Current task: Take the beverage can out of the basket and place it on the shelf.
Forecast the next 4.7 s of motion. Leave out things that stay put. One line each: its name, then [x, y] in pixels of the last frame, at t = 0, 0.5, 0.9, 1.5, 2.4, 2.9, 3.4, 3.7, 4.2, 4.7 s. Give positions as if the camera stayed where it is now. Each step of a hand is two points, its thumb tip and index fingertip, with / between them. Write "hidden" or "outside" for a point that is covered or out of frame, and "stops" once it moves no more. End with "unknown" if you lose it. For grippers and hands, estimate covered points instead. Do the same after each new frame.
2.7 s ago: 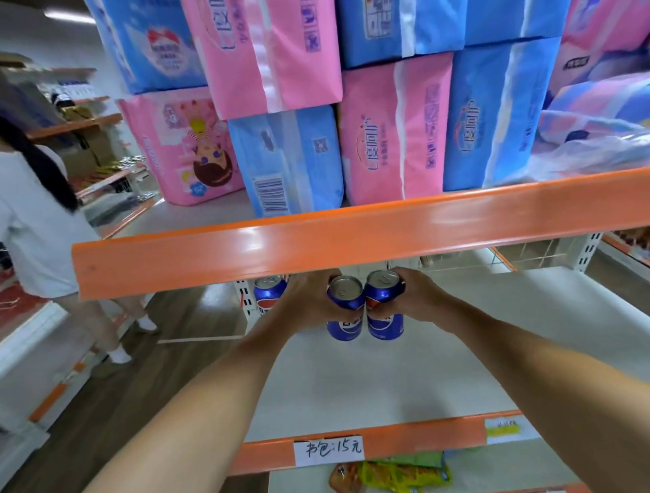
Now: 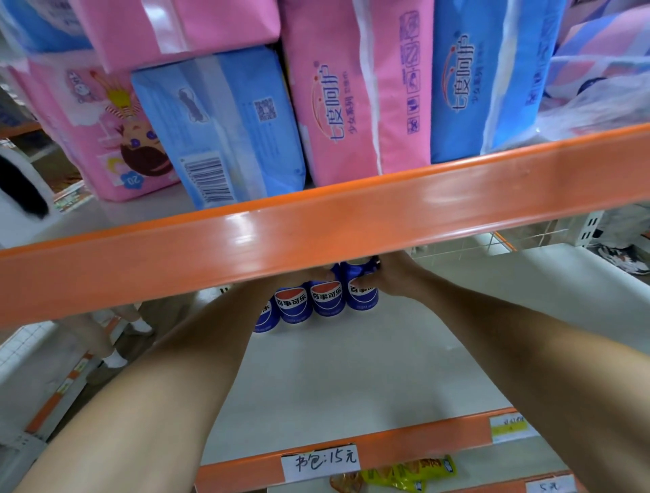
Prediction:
right hand: [352, 289]/[359, 255] [358, 293]/[360, 257] [371, 293]/[388, 255] [435, 352]/[442, 331] outside unknown

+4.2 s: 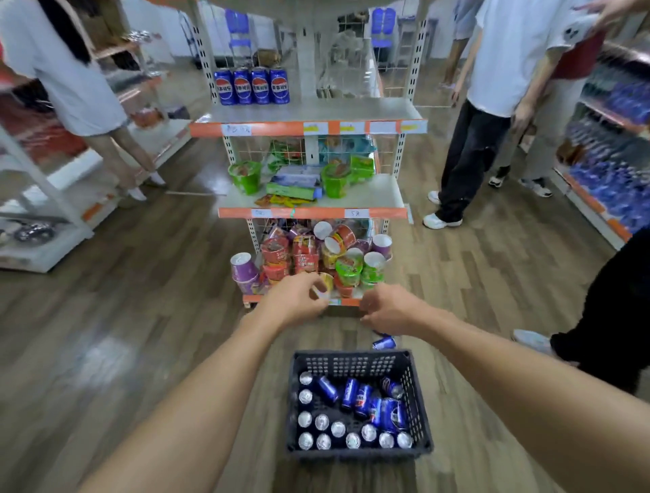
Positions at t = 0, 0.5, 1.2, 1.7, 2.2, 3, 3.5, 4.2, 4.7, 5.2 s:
blue Pepsi can: [338, 430] [338, 430] [338, 430] [338, 430] [338, 430] [343, 434] [345, 429] [348, 421] [346, 412] [352, 391]
blue Pepsi can: [369, 434] [369, 434] [369, 434] [369, 434] [369, 434] [365, 435] [365, 435] [366, 422] [367, 410] [377, 395]
left hand: [328, 299]/[324, 292] [345, 347]/[344, 338] [350, 390]/[350, 379] [349, 413]/[350, 401] [346, 429]/[348, 412] [339, 426]/[341, 415] unknown
right hand: [367, 317]/[366, 314] [377, 376]/[376, 374] [380, 414]/[379, 407] [369, 430]/[367, 411] [371, 437]/[365, 423] [369, 437]/[363, 421] [367, 433]/[366, 424] [365, 430]/[369, 413] [364, 420]/[364, 396] [373, 399]/[376, 385]

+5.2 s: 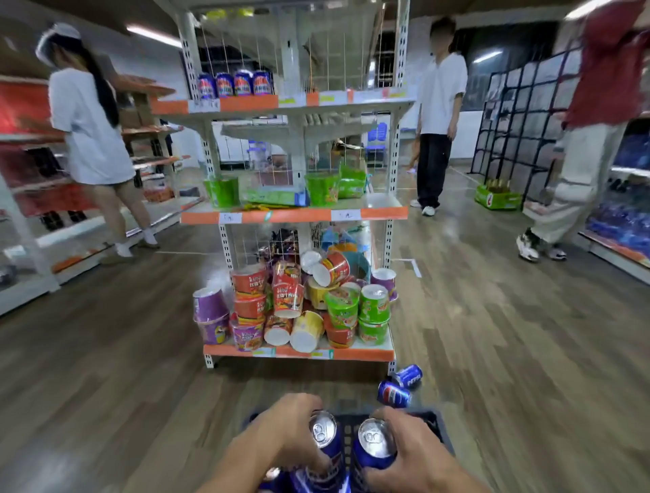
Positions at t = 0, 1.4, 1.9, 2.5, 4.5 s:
blue Pepsi can: [325, 449] outside outside outside hidden
blue Pepsi can: [374, 454] outside outside outside [287, 68]
left hand: [326, 464]/[316, 429] outside outside outside unknown
right hand: [365, 461]/[371, 432] outside outside outside [286, 79]/[291, 73]

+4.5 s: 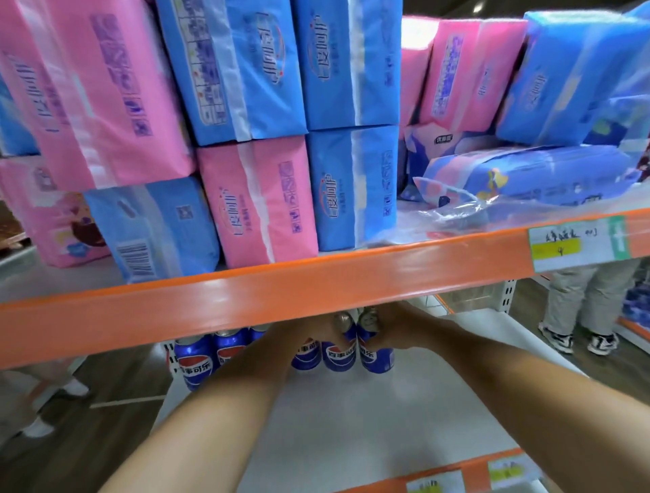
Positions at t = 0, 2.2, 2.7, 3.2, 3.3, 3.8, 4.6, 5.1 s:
blue Pepsi can: hidden hidden hidden [337, 340] [338, 340] [334, 326] stops
blue Pepsi can: [375, 342] hidden hidden [367, 335] [368, 333] [367, 326] stops

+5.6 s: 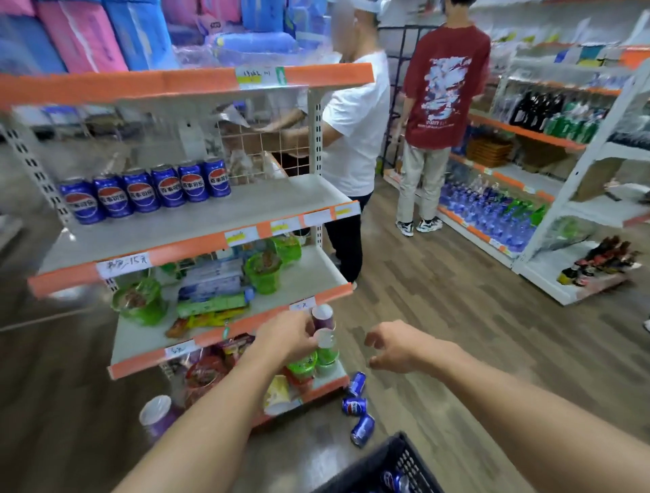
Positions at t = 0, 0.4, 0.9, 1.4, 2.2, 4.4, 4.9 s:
left hand: [320, 335]/[312, 335] [307, 356]/[302, 354] [359, 393]/[350, 384] [436, 471]/[414, 450] outside unknown
right hand: [368, 359]/[365, 339] [369, 375]/[363, 357] [426, 377]/[414, 369] [479, 450]/[477, 441] outside unknown

